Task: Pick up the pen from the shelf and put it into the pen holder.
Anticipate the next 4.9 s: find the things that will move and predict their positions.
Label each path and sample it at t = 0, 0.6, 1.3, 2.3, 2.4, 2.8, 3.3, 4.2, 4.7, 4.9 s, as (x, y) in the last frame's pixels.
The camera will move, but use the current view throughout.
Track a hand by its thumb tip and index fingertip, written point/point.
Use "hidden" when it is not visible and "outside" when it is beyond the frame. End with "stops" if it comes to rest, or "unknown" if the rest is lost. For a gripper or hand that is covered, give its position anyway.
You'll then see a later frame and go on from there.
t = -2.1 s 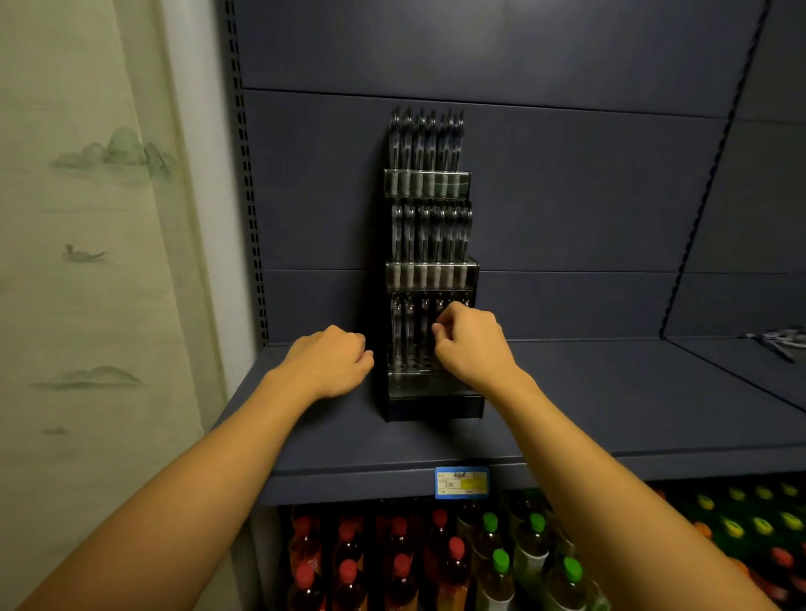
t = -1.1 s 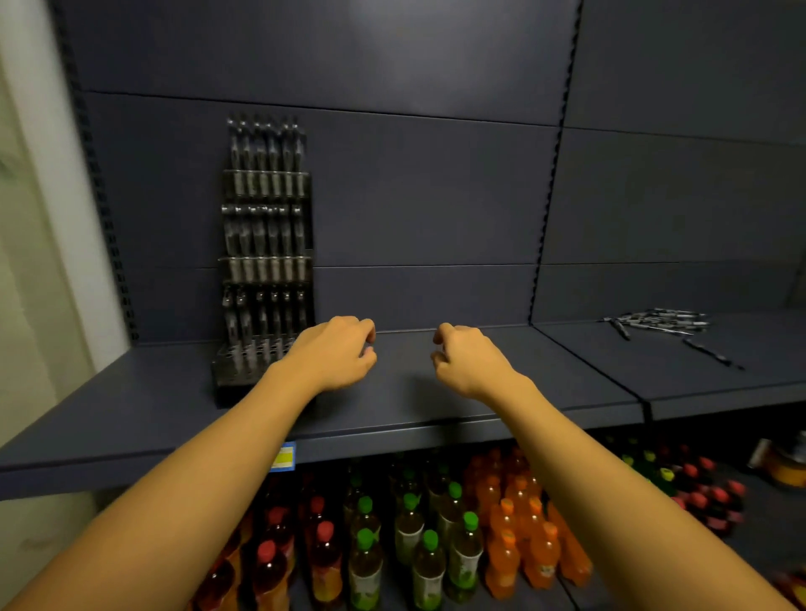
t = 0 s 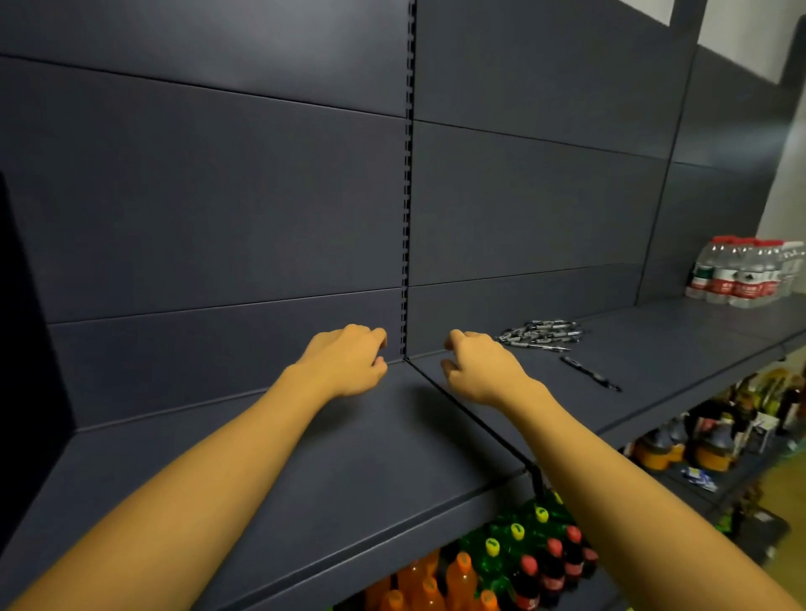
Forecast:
left hand: (382, 354)/(378, 341) (502, 348)/(495, 338) (581, 344)/(568, 336) (571, 319)/(558, 306) (572, 321)/(559, 306) (571, 333)/(561, 312) (564, 341)/(552, 319) (561, 337)/(549, 329) (565, 330)/(564, 323) (566, 334)/(560, 327)
right hand: (447, 362)/(453, 349) (556, 355)/(553, 339) (649, 351)/(640, 339) (606, 315)/(601, 310) (601, 315)/(596, 309) (594, 311)/(589, 306) (591, 315)/(584, 308) (594, 313)/(586, 307) (599, 313)/(589, 306) (601, 315)/(589, 306)

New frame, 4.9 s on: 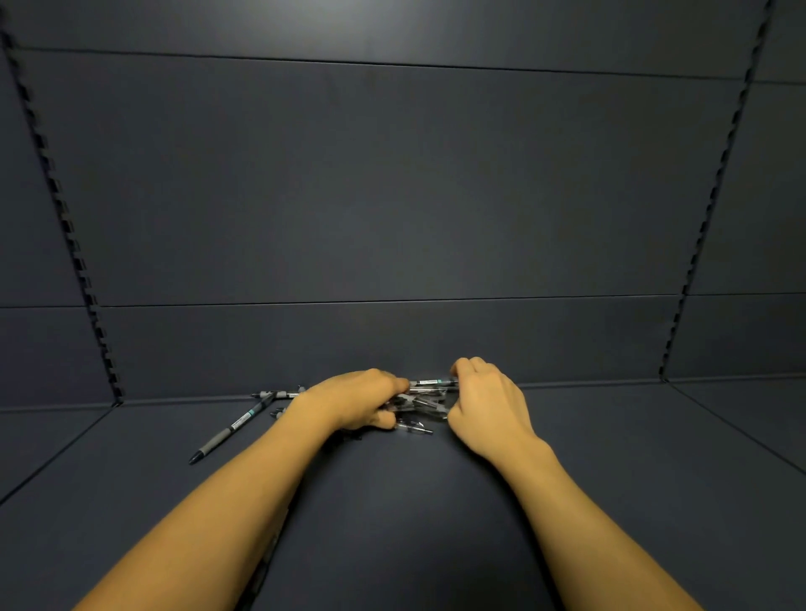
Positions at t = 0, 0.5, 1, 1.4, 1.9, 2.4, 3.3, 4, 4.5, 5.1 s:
bunch of black gel pens: (411, 402) (403, 420) (401, 427) (400, 390) (341, 353) (121, 413) outside outside outside outside
left hand: (391, 415)/(404, 397) (394, 437)/(394, 413) (371, 437)/(388, 426) (382, 410)/(385, 392) (326, 360)/(322, 357) (79, 439)/(66, 438) outside outside outside outside
right hand: (464, 394)/(456, 372) (466, 397)/(456, 374) (464, 396)/(457, 379) (469, 368)/(460, 351) (442, 350)/(438, 342) (285, 387)/(288, 383) outside outside outside outside

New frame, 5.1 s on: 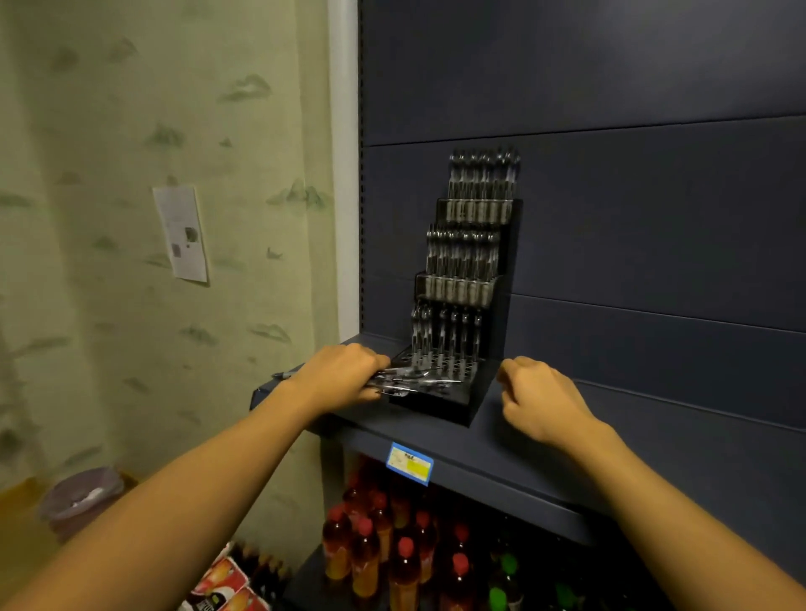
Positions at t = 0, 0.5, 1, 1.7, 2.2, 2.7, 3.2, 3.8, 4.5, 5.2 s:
bunch of black gel pens: (388, 379) (399, 356) (404, 348) (390, 351) (380, 351) (378, 350) (378, 352) (379, 349) (402, 366) (397, 368)
black gel pen: hidden hidden hidden (437, 333) (460, 315) (447, 319) (444, 336) (425, 332) stops
black gel pen: hidden hidden hidden hidden hidden hidden hidden hidden (419, 348) (447, 310)
left hand: (378, 389)/(379, 373) (387, 364)/(387, 349) (396, 355)/(396, 342) (380, 359)/(381, 347) (377, 362)/(372, 349) (371, 362)/(366, 349) (374, 364)/(367, 353) (380, 361)/(369, 357) (397, 372)/(403, 361) (392, 379)/(388, 368)
right hand: (506, 388)/(507, 388) (467, 366)/(461, 345) (437, 358)/(440, 345) (457, 338)/(458, 335) (467, 285)/(469, 284) (445, 291)/(461, 284) (440, 317)/(453, 311) (431, 319)/(427, 335) (438, 351)/(435, 348) (466, 295)/(472, 293)

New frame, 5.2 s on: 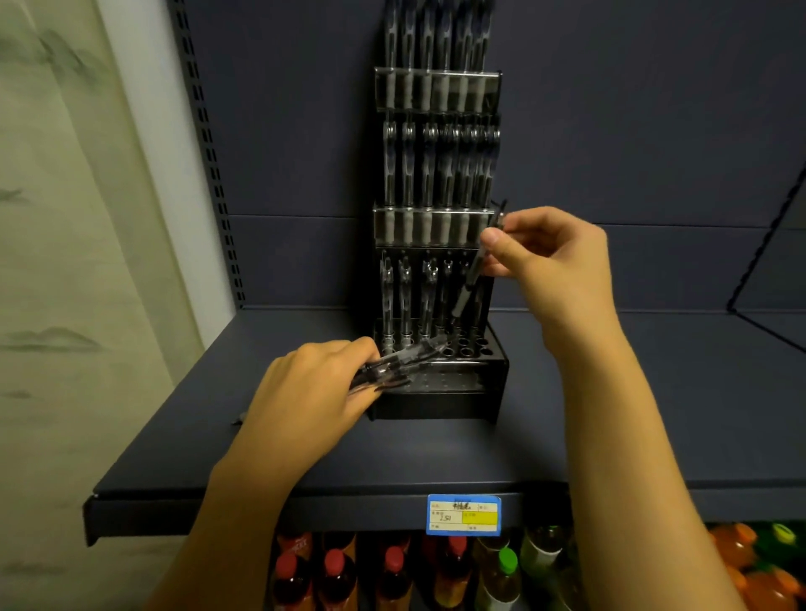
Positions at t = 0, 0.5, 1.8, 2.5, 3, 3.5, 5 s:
bunch of black gel pens: (380, 370) (379, 374) (379, 385) (375, 390) (378, 388) (379, 367) (373, 377)
black gel pen: (476, 265) (443, 303) (452, 305) stops
black gel pen: hidden hidden (485, 273) (477, 288) (465, 309) (475, 297) (475, 297)
left hand: (374, 389)/(370, 375) (372, 390)/(370, 377) (385, 395)/(375, 385) (380, 401)/(371, 390) (386, 397)/(376, 388) (384, 377)/(374, 370) (400, 380)/(377, 379)
right hand: (488, 235)/(497, 230) (436, 286)/(452, 282) (526, 243)/(511, 236) (485, 251)/(487, 245) (463, 294)/(471, 291) (426, 373)/(434, 339) (511, 231)/(514, 215)

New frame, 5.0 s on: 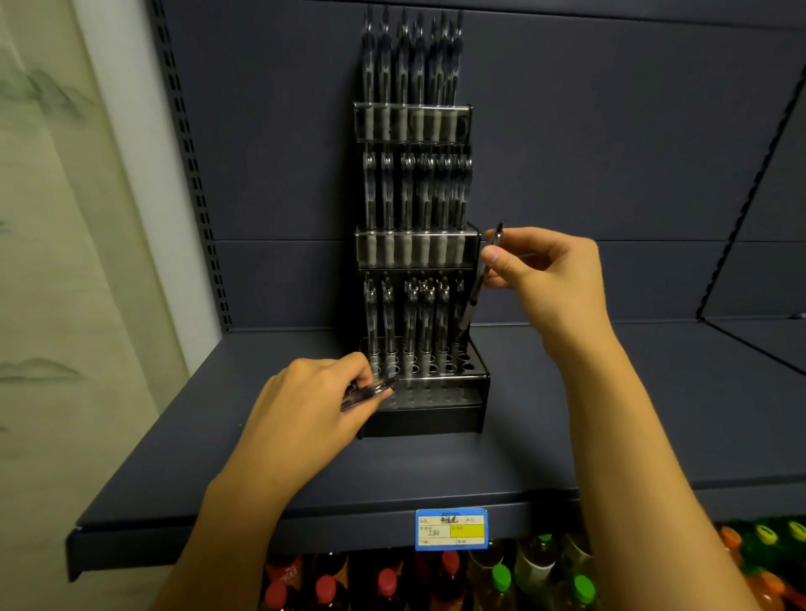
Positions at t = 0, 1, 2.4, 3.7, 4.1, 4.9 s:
bunch of black gel pens: (359, 396) (363, 399) (346, 403) (317, 388) (315, 395) (314, 387)
black gel pen: (480, 282) (461, 322) (459, 306) hidden hidden hidden
black gel pen: hidden hidden (375, 389) (381, 302) (373, 311) (370, 321)
left hand: (386, 397)/(363, 397) (392, 399)/(369, 401) (371, 400)/(356, 401) (354, 384)/(335, 393) (353, 389)/(334, 397) (349, 385)/(336, 368)
right hand: (486, 251)/(488, 237) (451, 309)/(469, 312) (379, 400)/(374, 384) (387, 265)/(396, 255) (373, 277)/(381, 269) (341, 356)/(364, 356)

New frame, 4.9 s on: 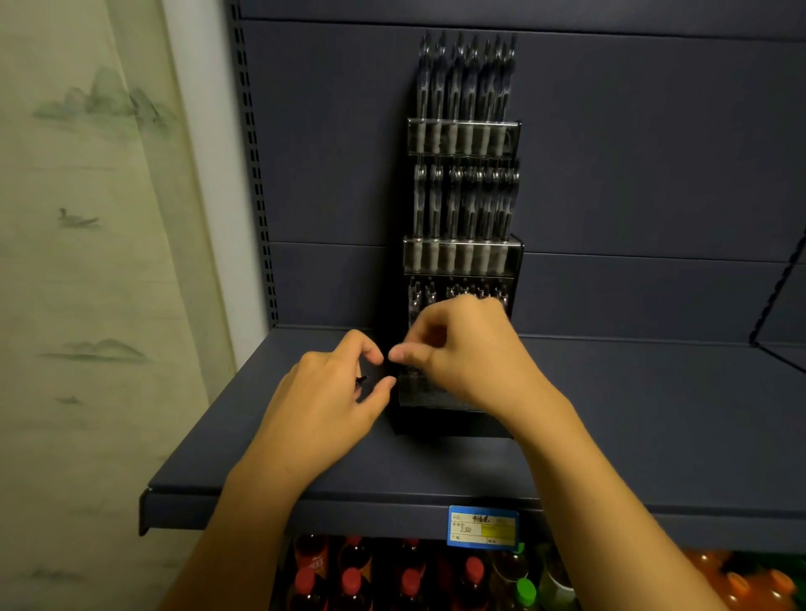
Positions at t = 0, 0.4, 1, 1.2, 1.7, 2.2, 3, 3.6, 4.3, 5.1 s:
bunch of black gel pens: (360, 380) (367, 382) (377, 384) hidden hidden hidden hidden hidden hidden hidden
black gel pen: hidden hidden (404, 360) (421, 334) (454, 295) (438, 316) (436, 331) stops
black gel pen: hidden hidden hidden (370, 389) hidden hidden hidden (362, 368) (452, 368) (460, 309)
left hand: (392, 381)/(381, 364) (391, 390)/(386, 372) (398, 374)/(382, 373) (395, 376)/(379, 377) (395, 374)/(383, 382) (393, 372)/(385, 379) (390, 368)/(396, 358) (397, 279)/(404, 278) (376, 288)/(372, 299) (364, 360)/(358, 358)
right hand: (387, 353)/(408, 355) (372, 393)/(377, 391) (404, 351)/(410, 352) (439, 310)/(449, 297) (463, 258)/(469, 246) (441, 284)/(446, 268) (441, 326)/(460, 303) (350, 367)/(351, 348) (442, 345)/(437, 345) (452, 289)/(468, 282)

